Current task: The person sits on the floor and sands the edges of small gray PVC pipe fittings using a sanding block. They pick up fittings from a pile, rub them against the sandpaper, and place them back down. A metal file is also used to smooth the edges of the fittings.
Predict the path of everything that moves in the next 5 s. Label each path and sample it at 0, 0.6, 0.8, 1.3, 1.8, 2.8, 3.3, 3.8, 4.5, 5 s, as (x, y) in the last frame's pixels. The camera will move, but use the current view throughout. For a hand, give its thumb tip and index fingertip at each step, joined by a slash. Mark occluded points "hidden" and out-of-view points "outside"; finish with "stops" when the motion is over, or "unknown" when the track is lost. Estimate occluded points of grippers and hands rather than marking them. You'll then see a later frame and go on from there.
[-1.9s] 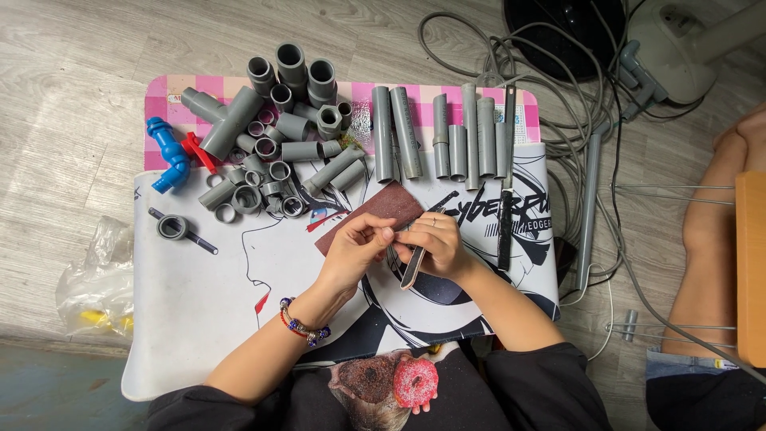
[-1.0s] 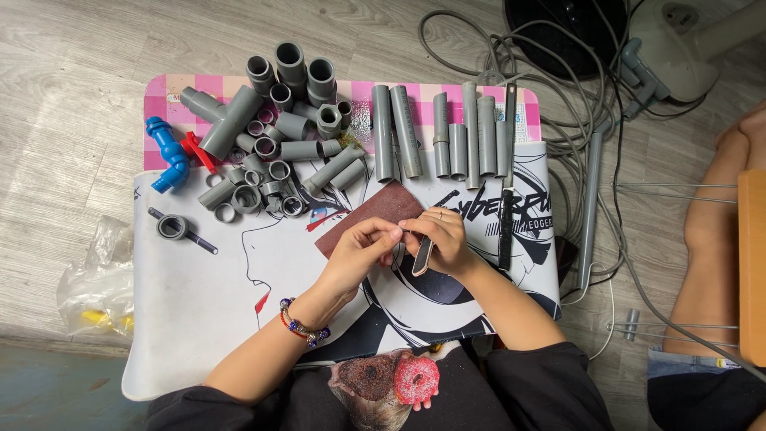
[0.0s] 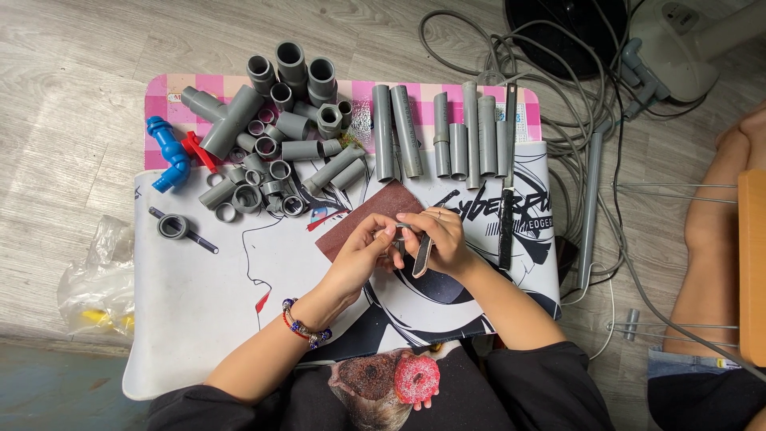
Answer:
small gray PVC ring: (399, 236) (398, 236) (398, 236) (397, 237) (397, 237) (398, 237) (360, 206) (366, 217) (393, 226) (394, 225)
flat dark file with rounded ends: (426, 244) (426, 244) (426, 244) (424, 244) (425, 244) (425, 245) (423, 239) (421, 243) (425, 222) (428, 215)
left hand: (388, 225)/(395, 228) (388, 226)/(393, 231) (387, 226)/(393, 231) (388, 226)/(392, 232) (389, 228)/(393, 232) (394, 228)/(395, 234) (349, 190)/(360, 194) (364, 205)/(373, 215) (394, 239)/(395, 219) (396, 237)/(398, 216)
right hand: (404, 226)/(399, 214) (406, 227)/(395, 216) (405, 226)/(396, 216) (405, 227)/(394, 219) (404, 228)/(393, 222) (407, 225)/(391, 218) (396, 233)/(399, 210) (431, 260)/(389, 233) (409, 233)/(422, 219) (411, 228)/(422, 214)

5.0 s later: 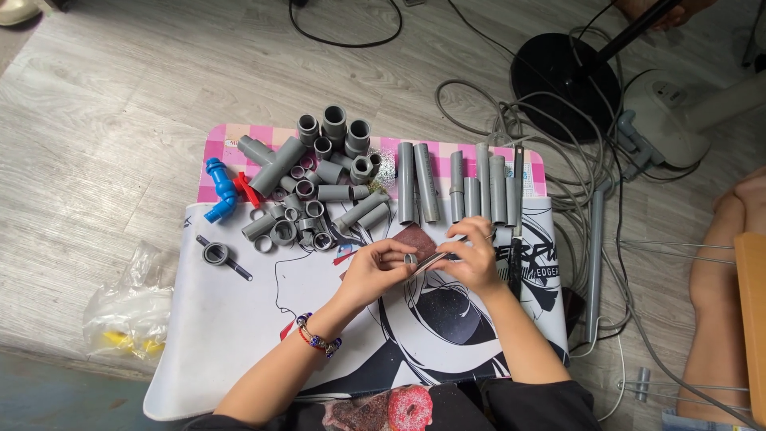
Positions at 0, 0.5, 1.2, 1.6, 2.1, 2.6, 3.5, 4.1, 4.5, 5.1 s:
left hand: (413, 272)/(414, 252) (414, 272)/(414, 250) (414, 266)/(414, 250) (414, 267)/(414, 253) (412, 273)/(412, 258) (413, 272)/(414, 257) (417, 275)/(420, 258) (419, 272)/(425, 259) (419, 271)/(423, 258) (417, 271)/(425, 264)
right hand: (427, 263)/(437, 250) (428, 258)/(442, 245) (420, 262)/(436, 249) (415, 271)/(433, 256) (413, 276)/(430, 256) (412, 276)/(430, 258) (415, 271)/(434, 256) (416, 270)/(435, 256) (416, 265)/(437, 251) (408, 266)/(428, 259)

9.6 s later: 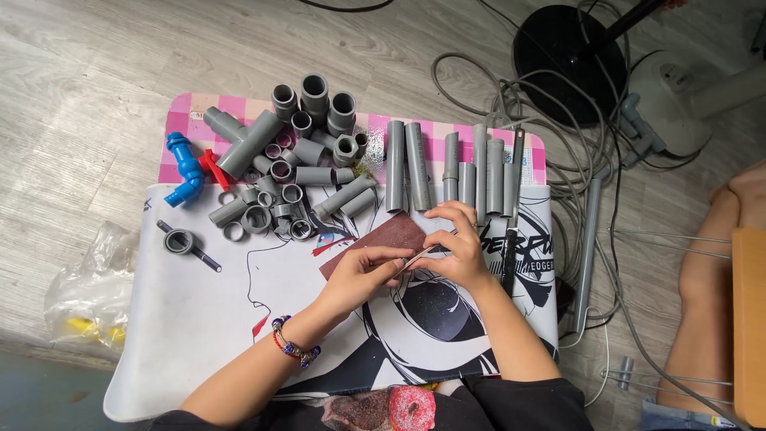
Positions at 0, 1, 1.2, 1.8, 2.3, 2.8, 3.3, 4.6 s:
right hand: (404, 264)/(425, 245) (415, 249)/(434, 239) (416, 250)/(436, 241) (415, 254)/(435, 243) (406, 267)/(425, 254) (406, 265)/(425, 252) (410, 261)/(430, 250) (422, 245)/(427, 244)

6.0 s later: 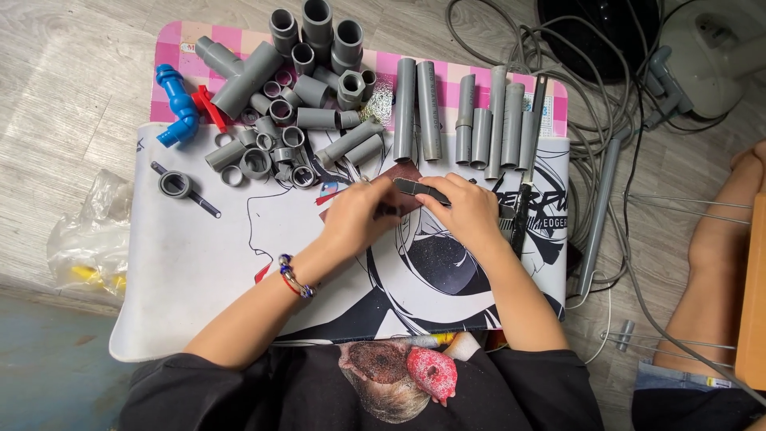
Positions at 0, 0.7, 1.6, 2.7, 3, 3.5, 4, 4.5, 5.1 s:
flat dark file with rounded ends: (433, 195) (433, 194) (434, 195) (495, 165) (484, 172) stops
left hand: (394, 225)/(395, 202) (397, 224)/(396, 205) (398, 212)/(399, 198) (390, 205)/(390, 200) (391, 205)/(389, 201) (384, 202)/(385, 204) (376, 205)/(383, 208) (375, 193)/(378, 203) (396, 218)/(396, 225)
right hand: (421, 197)/(423, 185) (420, 197)/(422, 186) (420, 198)/(422, 185) (491, 147)/(498, 137) (432, 186)/(430, 184) (408, 211)/(405, 202) stops

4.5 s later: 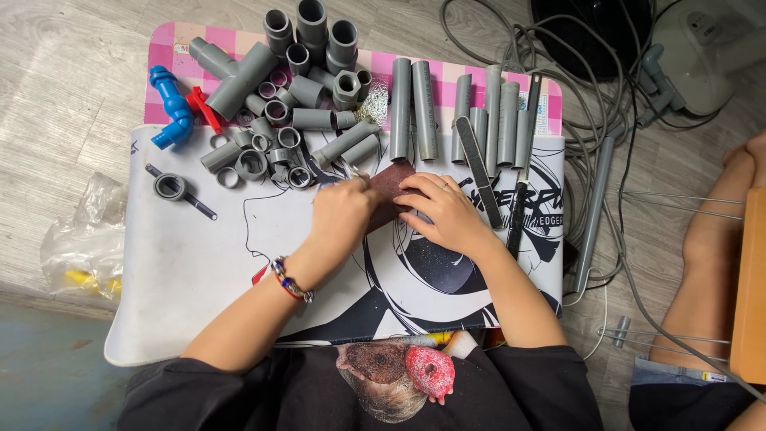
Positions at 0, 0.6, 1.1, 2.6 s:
small gray PVC ring: hidden hidden (406, 220) (414, 233)
left hand: (371, 193)/(374, 203) (392, 217)/(393, 224) (399, 214)/(398, 217) (411, 232)/(408, 225)
right hand: (403, 213)/(399, 203) (404, 212)/(395, 199) (518, 151)/(619, 140) (462, 155)/(483, 128)

